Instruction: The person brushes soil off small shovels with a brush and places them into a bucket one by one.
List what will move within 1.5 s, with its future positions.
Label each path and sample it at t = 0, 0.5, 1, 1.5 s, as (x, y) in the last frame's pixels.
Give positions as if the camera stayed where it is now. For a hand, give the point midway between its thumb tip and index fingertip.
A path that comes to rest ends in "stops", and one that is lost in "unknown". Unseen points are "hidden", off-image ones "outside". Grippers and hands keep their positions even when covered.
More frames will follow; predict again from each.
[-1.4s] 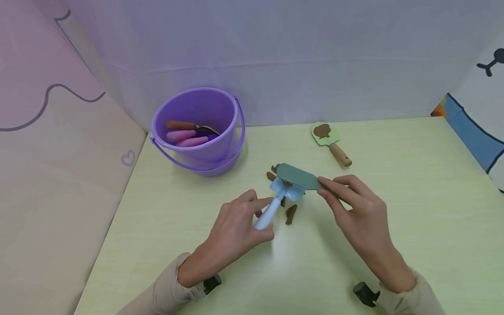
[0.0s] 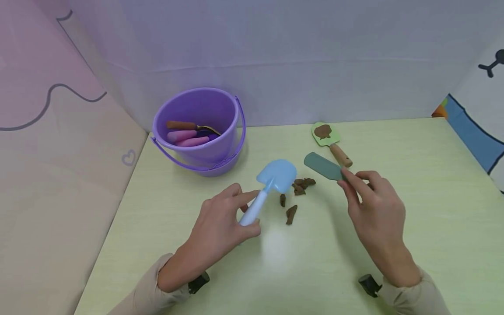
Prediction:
light blue toy shovel: (266, 191) (222, 154) (198, 121) (197, 124)
teal cleaning brush: (335, 171) (332, 175) (331, 176) (326, 180)
left hand: (255, 210) (215, 171) (199, 139) (195, 133)

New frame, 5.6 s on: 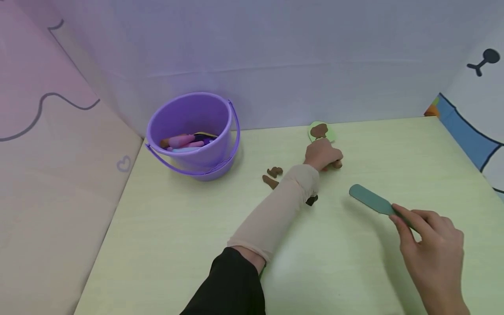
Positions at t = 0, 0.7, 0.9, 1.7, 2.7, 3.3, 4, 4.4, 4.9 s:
green shovel with wooden handle: (326, 143) (322, 140) (319, 143) (305, 172) (299, 201) (296, 203) (295, 202) (294, 201) (298, 206)
teal cleaning brush: (386, 207) (386, 200) (386, 195) (349, 176) (319, 181) (317, 176) (311, 185) (310, 182) (318, 172)
left hand: (335, 160) (324, 158) (324, 159) (308, 192) (303, 222) (299, 224) (301, 222) (300, 222) (301, 227)
right hand: (393, 214) (393, 205) (394, 200) (356, 180) (327, 185) (323, 181) (317, 187) (316, 185) (325, 176)

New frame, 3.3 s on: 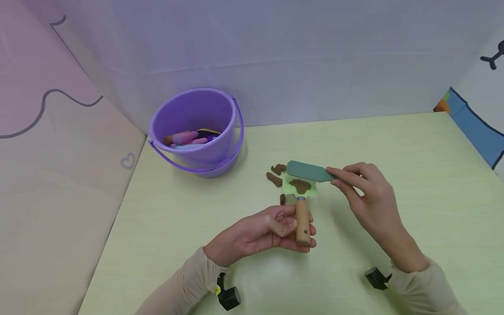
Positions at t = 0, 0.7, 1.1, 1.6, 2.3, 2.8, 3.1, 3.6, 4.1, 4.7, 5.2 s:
teal cleaning brush: (323, 174) (316, 183) (315, 180) (325, 170) (321, 181) (322, 178) (326, 173) (329, 168) (325, 174) (342, 160) (325, 176)
left hand: (305, 223) (307, 221) (305, 221) (306, 226) (306, 224) (306, 223) (306, 227) (307, 227) (306, 230) stops
right hand: (329, 179) (323, 185) (322, 183) (332, 174) (330, 185) (329, 181) (331, 176) (337, 174) (333, 179) (347, 166) (335, 179)

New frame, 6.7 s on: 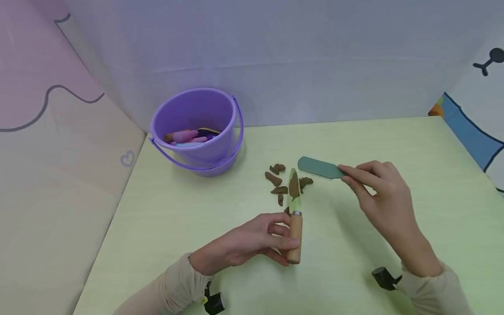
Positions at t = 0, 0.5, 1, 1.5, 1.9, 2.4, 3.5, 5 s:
green shovel with wooden handle: (296, 214) (295, 219) (289, 215) stops
teal cleaning brush: (333, 171) (326, 182) (314, 197) (315, 194) (315, 191) (320, 185) (316, 193) (317, 195)
left hand: (298, 238) (293, 243) (287, 238) (285, 238) (283, 238) (283, 239) (277, 232) (280, 232)
right hand: (341, 177) (334, 185) (320, 201) (320, 196) (320, 194) (326, 191) (322, 197) (322, 200)

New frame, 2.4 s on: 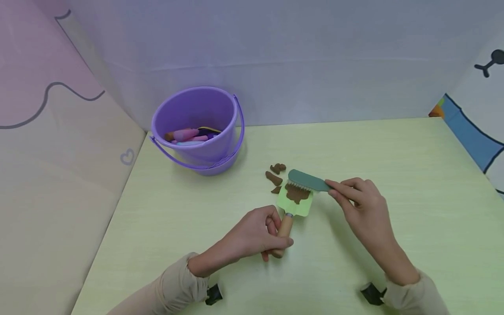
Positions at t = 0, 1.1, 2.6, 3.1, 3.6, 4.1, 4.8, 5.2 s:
teal cleaning brush: (320, 185) (317, 193) (318, 195) (318, 190) (315, 196) (318, 191) (325, 182) (323, 187)
right hand: (327, 191) (323, 197) (323, 200) (323, 194) (321, 201) (323, 196) (333, 187) (329, 193)

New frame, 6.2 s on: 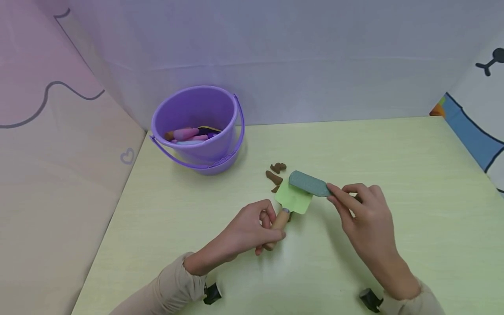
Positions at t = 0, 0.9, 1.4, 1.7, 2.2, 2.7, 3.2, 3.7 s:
green shovel with wooden handle: (285, 211) (284, 211) (284, 213) (284, 213) (282, 211) (277, 211) (245, 181) (199, 134)
teal cleaning brush: (322, 188) (325, 183) (333, 181) (336, 177) (324, 188) (331, 180) (336, 170) (315, 124)
left hand: (277, 232) (276, 231) (276, 233) (276, 234) (274, 233) (268, 231) (234, 202) (179, 150)
right hand: (329, 193) (333, 189) (340, 187) (342, 184) (330, 193) (338, 186) (346, 175) (323, 129)

